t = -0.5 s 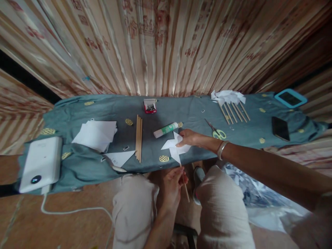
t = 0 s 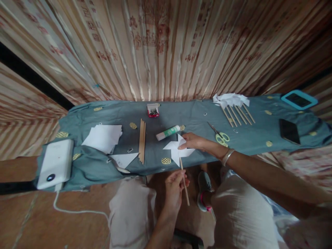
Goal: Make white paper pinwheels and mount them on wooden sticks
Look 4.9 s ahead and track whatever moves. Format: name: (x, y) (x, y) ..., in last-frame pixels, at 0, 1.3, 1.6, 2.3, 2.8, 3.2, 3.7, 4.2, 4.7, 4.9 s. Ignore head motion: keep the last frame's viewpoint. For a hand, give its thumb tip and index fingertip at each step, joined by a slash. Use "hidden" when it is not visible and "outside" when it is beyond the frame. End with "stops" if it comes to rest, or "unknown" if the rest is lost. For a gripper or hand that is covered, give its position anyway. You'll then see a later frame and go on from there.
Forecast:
white paper pinwheel: (178, 149) (179, 149) (179, 149) (182, 147) (196, 127) (198, 128) (195, 132) (191, 130) (200, 129) (202, 131)
wooden stick: (184, 181) (186, 185) (184, 185) (184, 183) (190, 159) (188, 156) (185, 147) (176, 142) (176, 137) (178, 137)
metal thumbtack: hidden hidden hidden (182, 147) (196, 127) (199, 128) hidden hidden hidden hidden
left hand: (186, 171)/(185, 173) (187, 171)/(186, 174) (186, 171)/(185, 174) (187, 170)/(185, 174) (195, 148)/(191, 155) (194, 148)/(190, 155) (187, 150)/(185, 153) (175, 144)/(177, 145) (170, 142)/(172, 138) (177, 139)/(176, 131)
right hand: (179, 149)/(179, 146) (181, 150)/(181, 147) (181, 151)/(181, 147) (186, 143)/(186, 143) (206, 132)/(199, 129) (202, 129)/(198, 127) (196, 132)/(194, 130) (192, 129)/(189, 129) (201, 129)/(199, 128) (204, 131)/(201, 129)

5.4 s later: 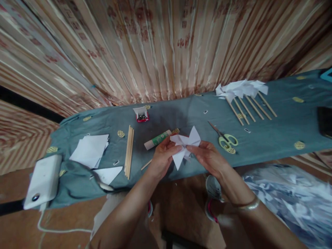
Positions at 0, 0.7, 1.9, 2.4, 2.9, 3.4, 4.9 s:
white paper pinwheel: (185, 146) (176, 144) (178, 145) (178, 146) (175, 145) (173, 142) (176, 141)
metal thumbtack: (185, 146) (176, 145) (179, 146) (179, 146) (187, 142) hidden (181, 146)
left hand: (183, 147)/(180, 135) (177, 145)/(169, 135) (181, 149)/(176, 138) (181, 148)/(175, 137) (177, 146)/(172, 137) (177, 144)/(174, 139) (178, 142)/(177, 139)
right hand: (186, 147)/(184, 144) (178, 144)/(177, 143) (180, 146)/(181, 148) (180, 147)/(181, 150) (187, 142)/(188, 145) (181, 145)/(183, 135) (184, 148)/(182, 149)

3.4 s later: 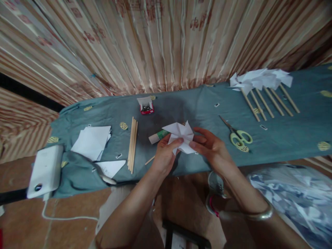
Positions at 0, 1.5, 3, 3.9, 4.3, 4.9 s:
white paper pinwheel: (182, 137) (185, 136) (174, 129) (184, 139) (187, 141) (192, 144)
left hand: (187, 139)/(183, 133) (189, 136)/(186, 133) (176, 131)/(172, 128) (184, 141)/(182, 140) (189, 142)/(186, 144) (194, 146)/(194, 148)
right hand: (192, 141)/(192, 129) (194, 144)/(192, 145) (219, 130)/(214, 129) (206, 143)/(200, 143) (210, 141)/(208, 141) (196, 149)/(195, 151)

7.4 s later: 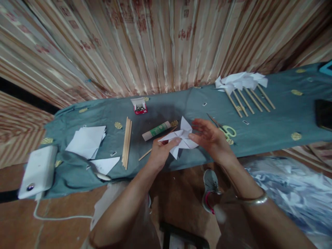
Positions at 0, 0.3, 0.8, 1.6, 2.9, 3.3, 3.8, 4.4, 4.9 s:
white paper pinwheel: (182, 138) (182, 139) (181, 139) (182, 139) (181, 139) (199, 131) (188, 165) (176, 172) (173, 164)
wooden stick: (150, 151) (150, 151) (150, 151) (150, 151) (150, 151) (164, 138) (172, 150) (172, 181) (173, 180)
left hand: (183, 139)/(180, 134) (184, 141)/(182, 140) (183, 140)/(181, 139) (183, 139)/(180, 137) (183, 140)/(180, 135) (163, 138)/(166, 136) (173, 152)/(175, 152) (176, 174)/(177, 174) (173, 175)/(176, 181)
right hand: (187, 136)/(189, 126) (183, 142)/(182, 139) (181, 142)/(182, 139) (182, 140)/(182, 139) (181, 140)/(180, 138) (200, 133)/(199, 130) (189, 167)/(189, 167) (184, 170)/(180, 173) (182, 163)/(175, 162)

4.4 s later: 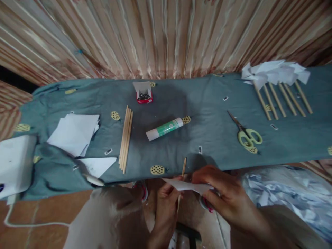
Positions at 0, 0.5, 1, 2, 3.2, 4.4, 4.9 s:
white paper pinwheel: (189, 186) (184, 174) (182, 169) (182, 170) (180, 160) stops
wooden stick: (180, 193) (180, 189) (179, 191) (178, 192) (184, 221) (183, 232) (183, 226)
left hand: (185, 183)/(184, 182) (181, 183)/(182, 188) (181, 182)/(183, 185) (179, 180)/(182, 187) (186, 188)/(185, 183) stops
right hand: (200, 186)/(195, 189) (195, 173)/(187, 172) (195, 169)/(186, 166) (196, 170)/(186, 165) (182, 159)/(186, 162) (178, 151)/(183, 151) (180, 159)/(186, 158)

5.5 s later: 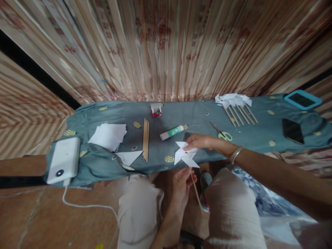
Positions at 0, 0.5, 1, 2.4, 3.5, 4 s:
white paper pinwheel: (185, 154) (187, 129) (194, 113) (203, 117) (201, 114) (204, 116)
wooden stick: (196, 190) (200, 169) (197, 142) stops
metal thumbtack: hidden (187, 128) (194, 113) (204, 117) (201, 114) (204, 116)
left hand: (192, 169)/(191, 169) (196, 147)/(193, 148) (199, 129)/(196, 130) (205, 138)/(201, 138) stops
right hand: (183, 151)/(187, 152) (209, 129)/(202, 132) (195, 142)/(193, 146) (222, 118)/(219, 117) (219, 120)/(214, 119) (221, 118)/(218, 118)

